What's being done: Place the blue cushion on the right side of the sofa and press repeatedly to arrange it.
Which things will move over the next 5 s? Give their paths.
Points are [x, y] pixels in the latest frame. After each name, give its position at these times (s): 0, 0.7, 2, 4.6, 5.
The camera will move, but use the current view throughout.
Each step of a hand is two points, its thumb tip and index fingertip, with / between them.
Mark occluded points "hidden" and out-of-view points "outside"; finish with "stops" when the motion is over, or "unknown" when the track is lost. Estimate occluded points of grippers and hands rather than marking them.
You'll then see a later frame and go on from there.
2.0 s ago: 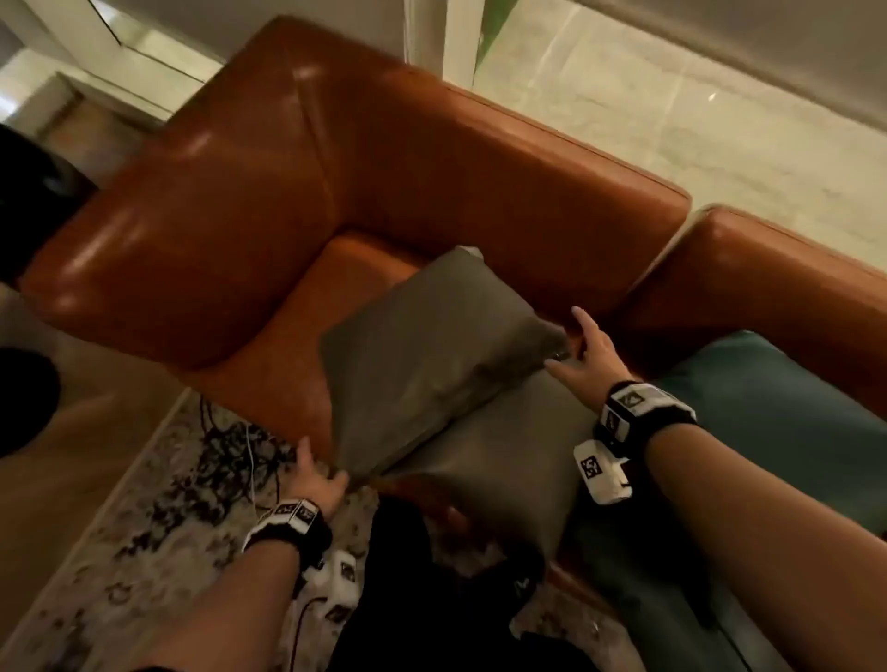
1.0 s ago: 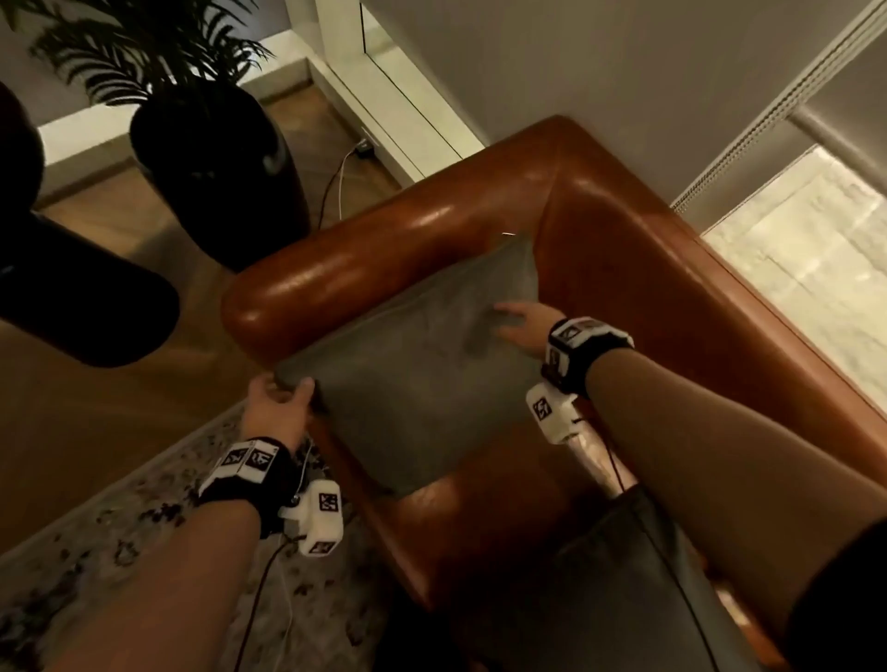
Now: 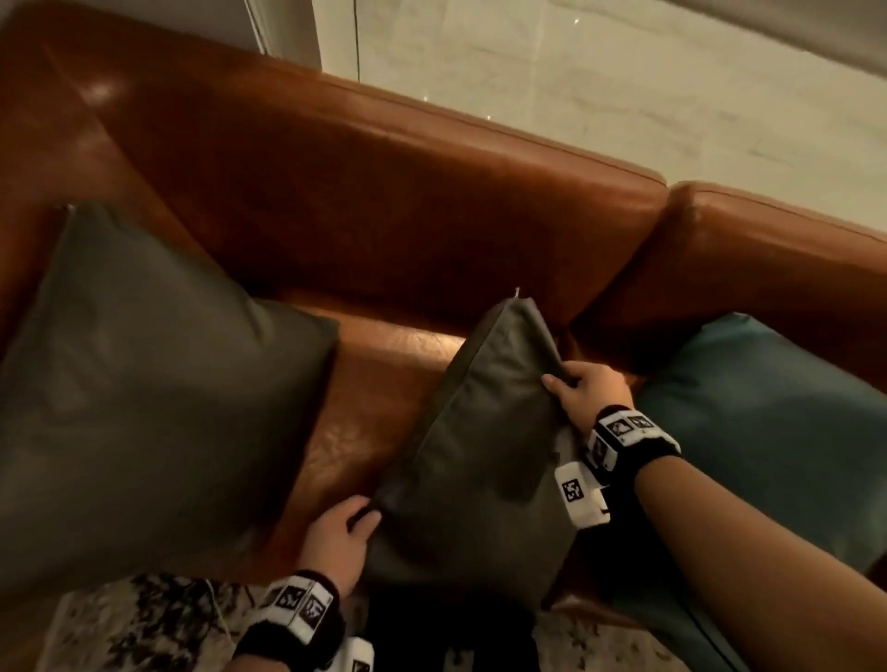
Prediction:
gray cushion: [478, 464] [496, 321] [767, 380] hidden hidden
teal blue cushion: [769, 436] [769, 436] [842, 444] [803, 396] [803, 396]
teal blue cushion: [665, 596] [665, 596] [665, 596] outside outside
left hand: [376, 515]/[373, 503] [444, 301]/[441, 255] [844, 507]/[783, 465] unknown
right hand: [543, 375]/[545, 377] [585, 360]/[613, 332] outside outside outside

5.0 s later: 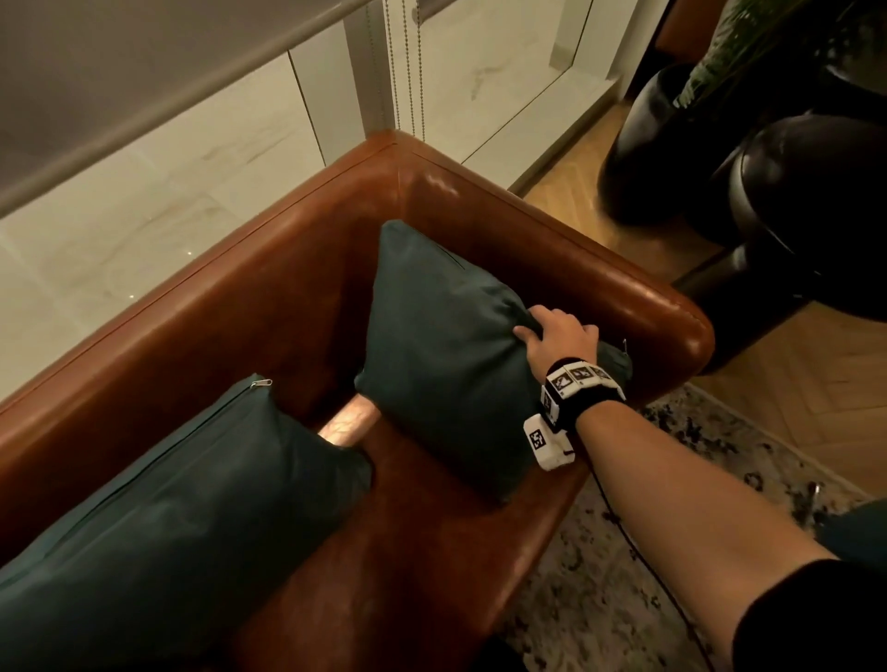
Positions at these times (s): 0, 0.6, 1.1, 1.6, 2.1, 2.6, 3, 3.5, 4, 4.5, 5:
teal blue cushion: [464, 353] [488, 415] [516, 375] [518, 356] [525, 364] [514, 361] [518, 353] [519, 363] [507, 371] [512, 382] [496, 377]
right hand: [521, 321]/[529, 315] [568, 404]/[584, 374] [538, 362]/[547, 333] [574, 368]/[589, 339] [572, 341]/[575, 339] [606, 354]/[613, 358] [506, 384]/[526, 345] [572, 380]/[607, 349] [535, 384]/[569, 349] [572, 399]/[605, 368] [561, 403]/[593, 369]

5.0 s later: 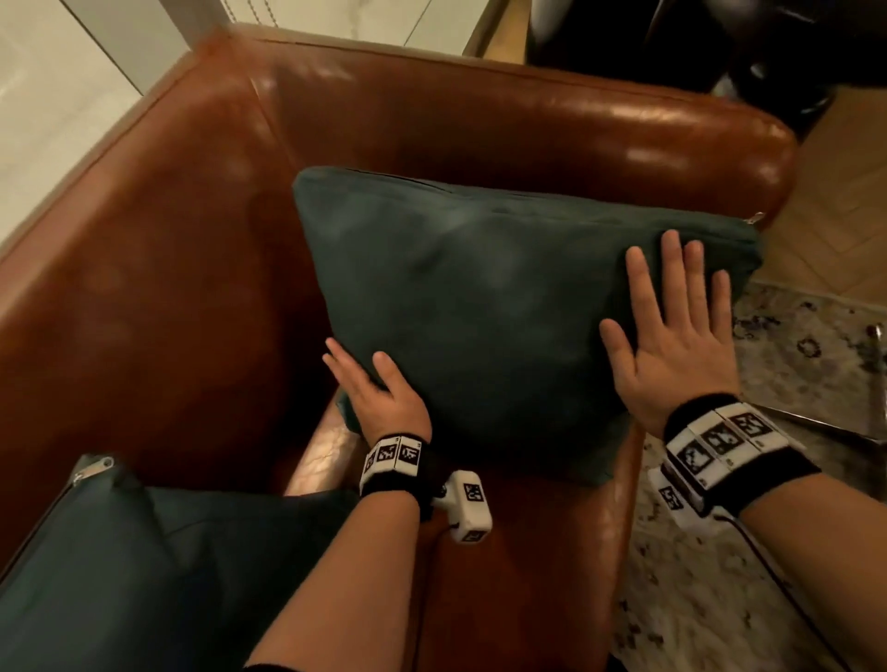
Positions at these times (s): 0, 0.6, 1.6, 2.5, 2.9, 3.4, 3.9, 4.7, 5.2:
left hand: [377, 353]/[333, 339] [462, 216]/[450, 150] [435, 185]/[440, 193] [483, 264]/[485, 209] [480, 309]/[478, 240] [444, 308]/[429, 239] [301, 272]/[297, 259] [327, 277]/[322, 283] [337, 316]/[333, 319]
right hand: [612, 322]/[643, 251] [603, 243]/[640, 177] [620, 211]/[627, 219] [563, 273]/[575, 217] [564, 306]/[603, 242] [612, 321]/[686, 267] [693, 348]/[695, 336] [660, 348]/[666, 333] [655, 397]/[662, 376]

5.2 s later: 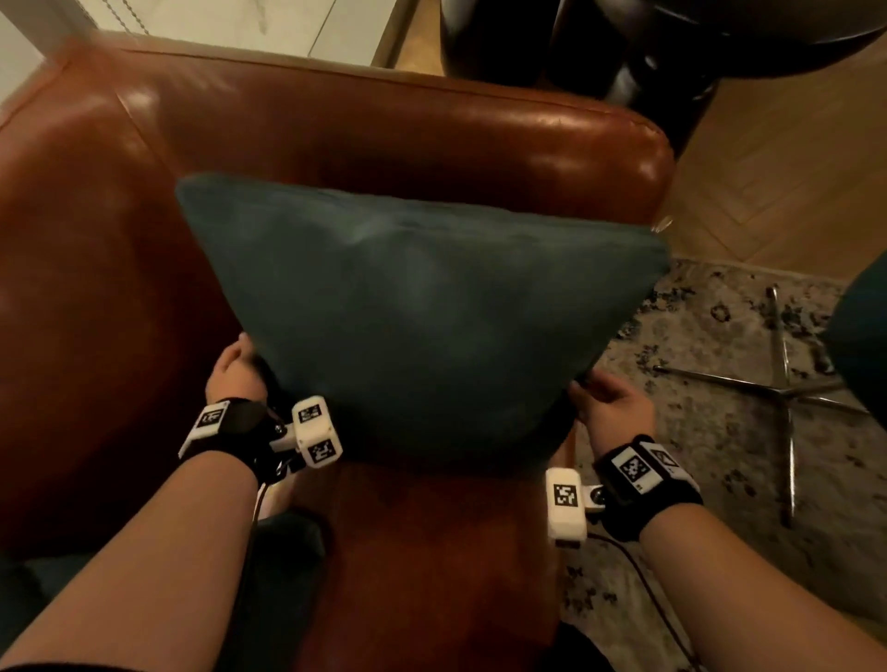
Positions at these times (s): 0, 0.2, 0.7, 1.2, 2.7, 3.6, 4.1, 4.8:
teal blue cushion: [423, 326] [424, 330] [420, 327] [419, 332] [426, 330] [431, 338] [418, 351] [436, 351]
left hand: [252, 342]/[251, 343] [261, 356]/[270, 347] [274, 384]/[274, 370] [278, 404]/[284, 398] [426, 319]/[414, 250] [399, 215]/[403, 205] [261, 223]/[249, 237] [422, 236]/[412, 223]
right hand: [572, 386]/[578, 365] [579, 384]/[581, 363] [575, 404]/[582, 388] [559, 443]/[563, 417] [436, 334]/[433, 266] [491, 217]/[493, 211] [550, 237]/[567, 258] [571, 242]/[579, 264]

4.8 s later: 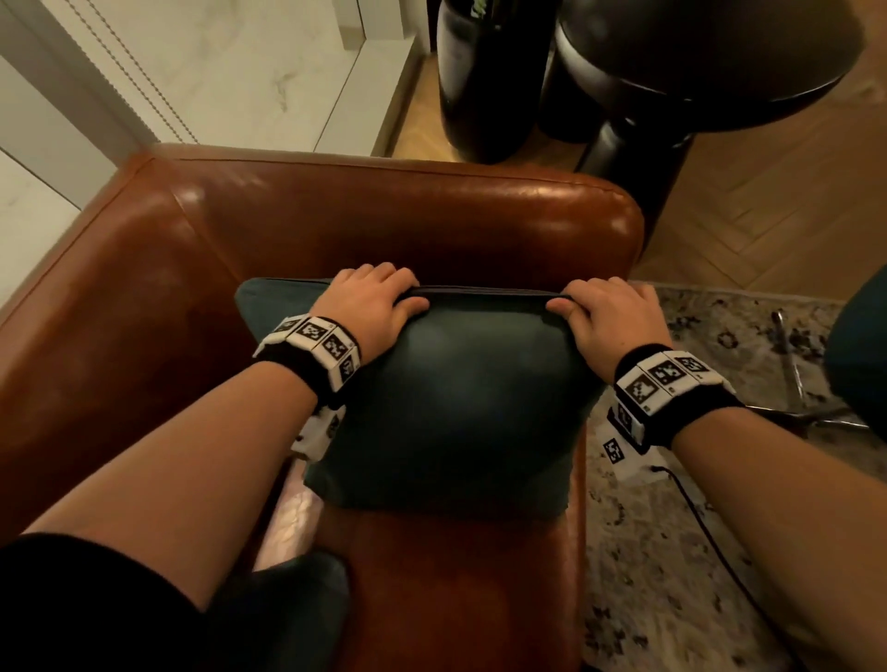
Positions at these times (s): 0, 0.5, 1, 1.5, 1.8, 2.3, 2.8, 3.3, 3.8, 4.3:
teal blue cushion: [443, 395] [435, 391] [428, 393] [431, 401] [434, 393] [434, 386] [438, 380] [437, 377] [445, 370] [444, 370]
left hand: [426, 296]/[418, 285] [417, 290]/[399, 289] [405, 289]/[410, 288] [346, 296]/[352, 302] [297, 291]/[294, 288] [440, 375]/[438, 318] [394, 352]/[389, 298] [270, 381]/[286, 372] [296, 409]/[296, 402] [308, 443]/[304, 435]
right hand: [554, 295]/[564, 313] [462, 287]/[474, 265] [435, 289]/[444, 285] [508, 298]/[512, 301] [561, 296]/[563, 302] [454, 382]/[458, 321] [481, 381]/[474, 327] [570, 374]/[593, 313] [585, 417]/[591, 403] [580, 440]/[581, 423]

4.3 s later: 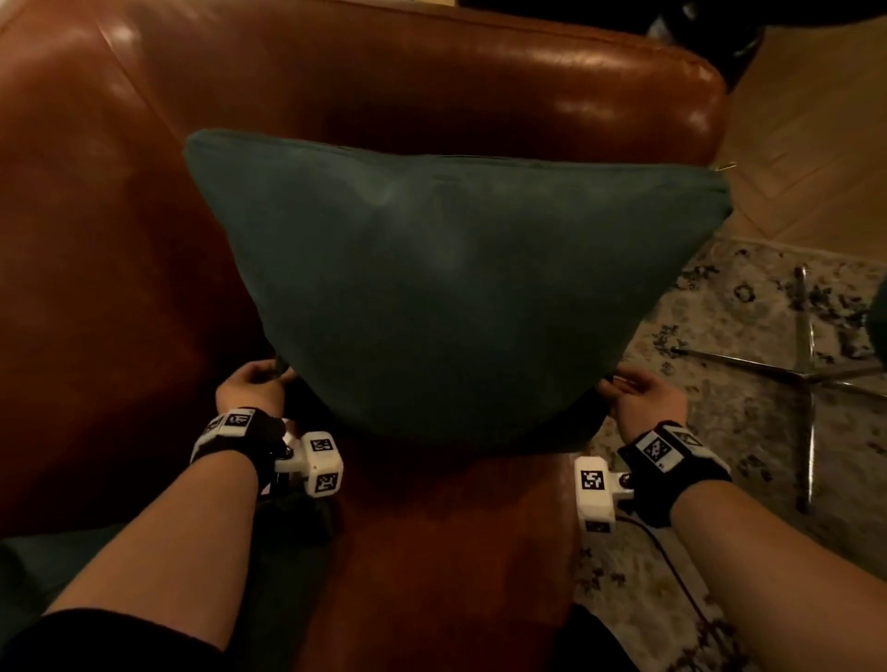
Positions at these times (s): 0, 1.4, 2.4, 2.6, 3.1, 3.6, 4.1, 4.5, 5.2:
teal blue cushion: [450, 298] [448, 303] [450, 320] [446, 320] [446, 323] [445, 317] [453, 318] [447, 315] [442, 307]
left hand: [288, 372]/[284, 363] [246, 351]/[236, 343] [400, 175]/[395, 170] [405, 164]/[413, 160] [313, 179]/[299, 180] [205, 171]/[205, 171] [236, 252]/[246, 256] [243, 315]/[247, 300] [293, 384]/[291, 379]
right hand: [601, 386]/[605, 367] [643, 391]/[662, 364] [525, 173]/[535, 159] [529, 166]/[535, 161] [599, 183]/[596, 184] [706, 192]/[678, 202] [649, 293]/[651, 282] [631, 359]/[630, 329] [585, 431]/[591, 405]

